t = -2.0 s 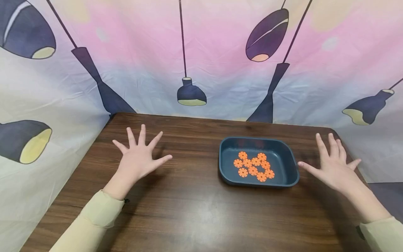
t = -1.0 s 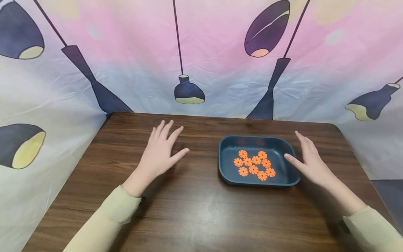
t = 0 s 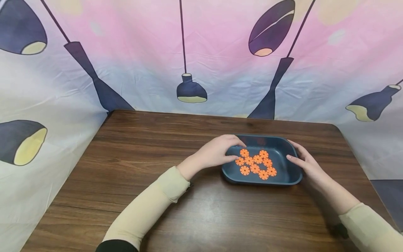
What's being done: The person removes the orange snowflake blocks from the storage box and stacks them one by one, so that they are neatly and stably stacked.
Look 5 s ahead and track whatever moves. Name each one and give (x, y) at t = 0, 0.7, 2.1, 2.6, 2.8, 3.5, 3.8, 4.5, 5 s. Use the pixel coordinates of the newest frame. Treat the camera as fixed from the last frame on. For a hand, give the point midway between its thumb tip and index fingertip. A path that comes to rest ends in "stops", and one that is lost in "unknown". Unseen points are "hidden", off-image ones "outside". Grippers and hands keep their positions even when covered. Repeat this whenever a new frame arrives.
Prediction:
orange snowflake block: (245, 170) (245, 170) (244, 172) (243, 172) (243, 171) (245, 169) (241, 157) (210, 152) (202, 160)
left hand: (237, 153) (246, 167) (241, 171) (241, 173) (240, 173) (242, 166) (238, 155) (205, 149) (197, 156)
right hand: (283, 147) (285, 153) (287, 155) stops

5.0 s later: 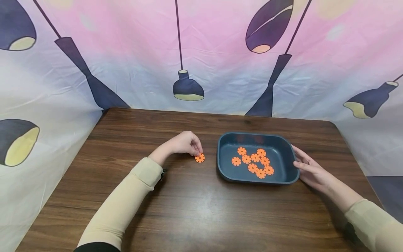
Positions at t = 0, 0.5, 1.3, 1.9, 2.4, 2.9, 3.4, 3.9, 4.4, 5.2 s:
orange snowflake block: (236, 161) (236, 161) (236, 161) (236, 161) (236, 161) (237, 161) (238, 161) (238, 160) (238, 150) (206, 148)
left hand: (194, 154) (192, 155) (207, 143) (230, 148) (235, 159) (235, 162) (235, 163) (236, 162) (237, 148) (202, 145)

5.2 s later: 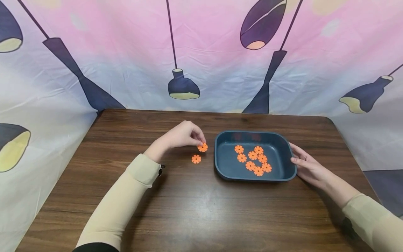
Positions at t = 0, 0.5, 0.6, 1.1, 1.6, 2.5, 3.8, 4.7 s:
orange snowflake block: (203, 147) (196, 155) (196, 156) stops
left hand: (198, 145) (190, 152) (190, 153) (189, 155) (190, 154) (215, 137) (240, 149) (239, 151)

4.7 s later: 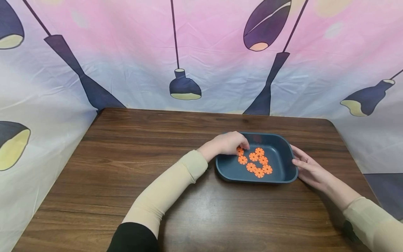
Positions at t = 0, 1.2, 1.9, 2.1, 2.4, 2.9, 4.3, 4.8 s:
orange snowflake block: (240, 152) (236, 158) (235, 158) (235, 157) (236, 152) (222, 143) (197, 159) (197, 159)
left hand: (240, 152) (234, 160) (234, 157) (234, 155) (234, 149) (219, 140) (191, 155) (191, 155)

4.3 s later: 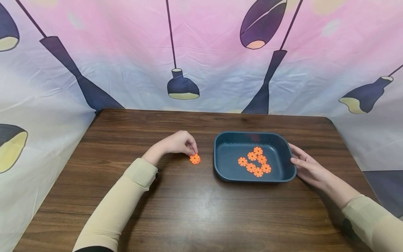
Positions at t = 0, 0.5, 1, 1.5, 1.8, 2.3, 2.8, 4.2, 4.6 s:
left hand: (189, 154) (189, 154) (190, 153) (198, 143) (210, 140) (228, 143) (239, 151) (241, 162) (240, 162)

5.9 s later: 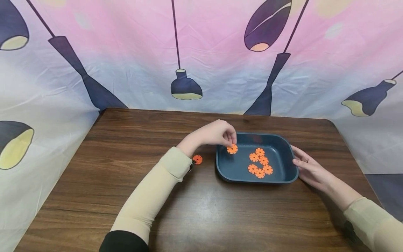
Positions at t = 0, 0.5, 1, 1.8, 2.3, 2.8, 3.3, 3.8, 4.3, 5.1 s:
orange snowflake block: (232, 149) (216, 145) (204, 150) (198, 158) (197, 158) (198, 159) (197, 159) (197, 159) (197, 159) hidden
left hand: (228, 145) (212, 141) (199, 147) (192, 154) (192, 154) (191, 154) (193, 152) (208, 140) (230, 144) (246, 158)

